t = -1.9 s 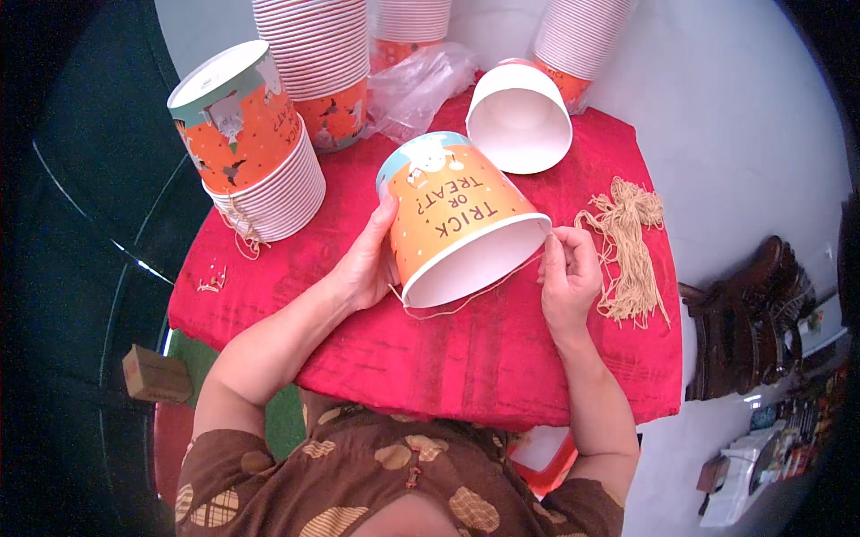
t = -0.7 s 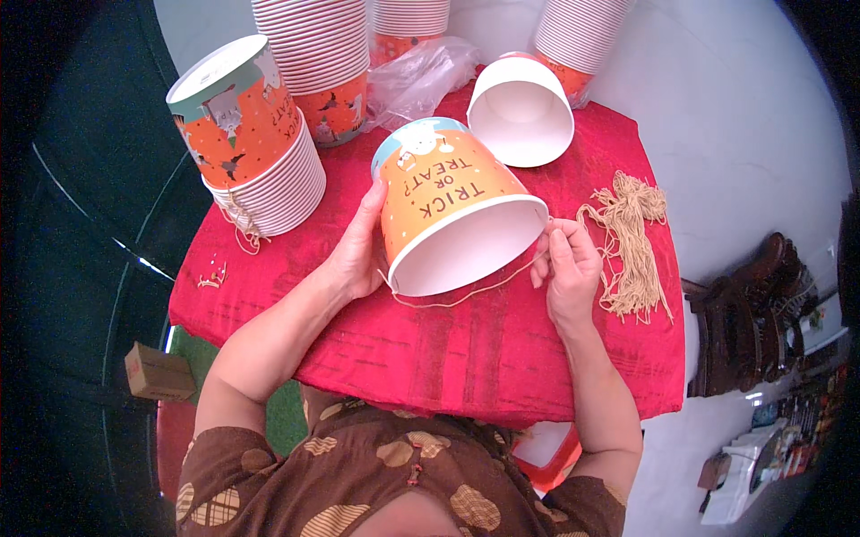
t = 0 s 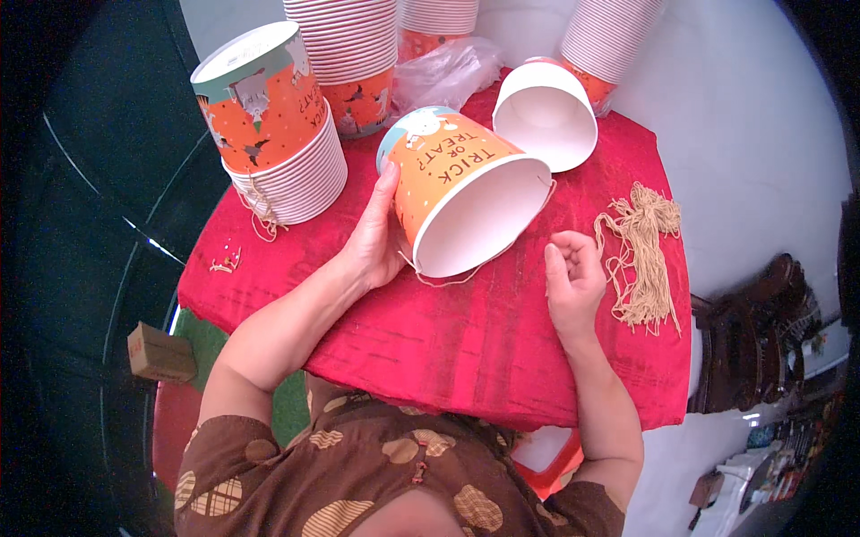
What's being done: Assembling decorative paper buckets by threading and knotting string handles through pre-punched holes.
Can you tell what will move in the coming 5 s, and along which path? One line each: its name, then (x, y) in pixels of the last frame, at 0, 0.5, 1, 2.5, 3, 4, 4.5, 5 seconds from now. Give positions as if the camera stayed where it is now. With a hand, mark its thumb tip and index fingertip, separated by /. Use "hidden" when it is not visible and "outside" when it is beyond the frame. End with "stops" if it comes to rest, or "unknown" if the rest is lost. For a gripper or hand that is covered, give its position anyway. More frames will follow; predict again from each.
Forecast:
orange Halloween paper bucket with string handle: (464, 192) (459, 180) (455, 165) (189, 54) (260, 48) (271, 78) stops
left hand: (386, 156)/(438, 169) (395, 165)/(431, 165) (415, 164)/(403, 153) (167, 59)/(168, 58) (251, 43)/(197, 45) (266, 77)/(220, 66) (274, 81)/(228, 69) (279, 77)/(217, 69)
right hand: (550, 249)/(554, 238) (496, 278)/(495, 277) (506, 264)/(501, 263) stops

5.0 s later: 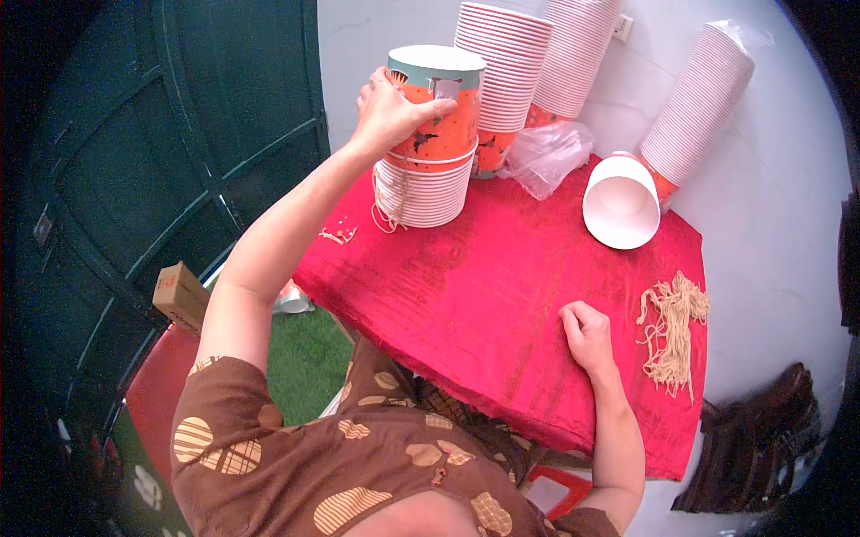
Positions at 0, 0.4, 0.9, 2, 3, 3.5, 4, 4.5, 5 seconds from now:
left hand: (445, 105)/(388, 73) (448, 108)/(390, 74) (445, 109)/(389, 77) (446, 113)/(387, 81) (447, 116)/(385, 83) (441, 119)/(381, 83) (548, 253)/(548, 226) (547, 279)/(544, 271) (545, 284)/(538, 281)

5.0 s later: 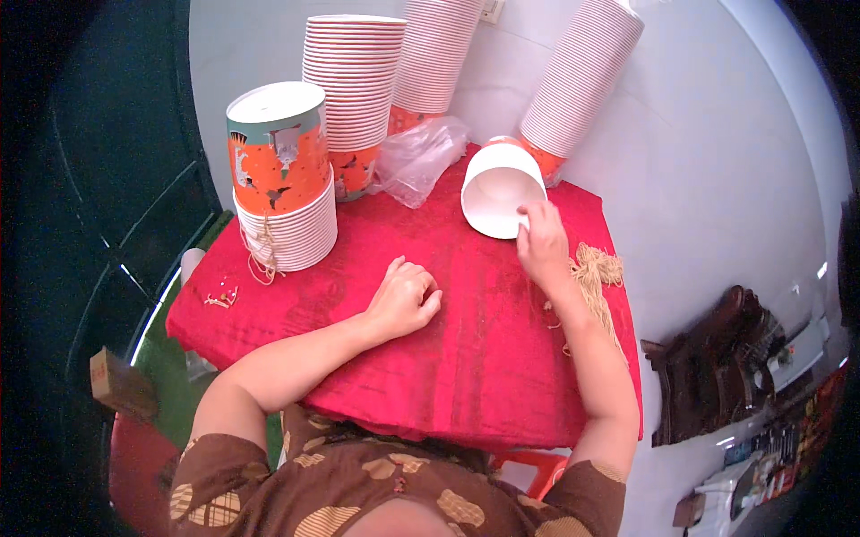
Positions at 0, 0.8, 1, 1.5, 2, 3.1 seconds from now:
orange paper bucket with white interior: (504, 192) (499, 192) (498, 192) (498, 202) (491, 217) (472, 239)
left hand: (437, 296)/(429, 294) (438, 300)/(431, 300) (438, 300)/(430, 301) (438, 301)/(431, 301) (437, 298)/(429, 298) (420, 253)/(409, 218)
right hand: (524, 227)/(524, 211) (518, 171)/(515, 167) (515, 172)/(513, 170) (518, 176)/(515, 171) (524, 185)/(527, 175) (522, 248)/(524, 249)

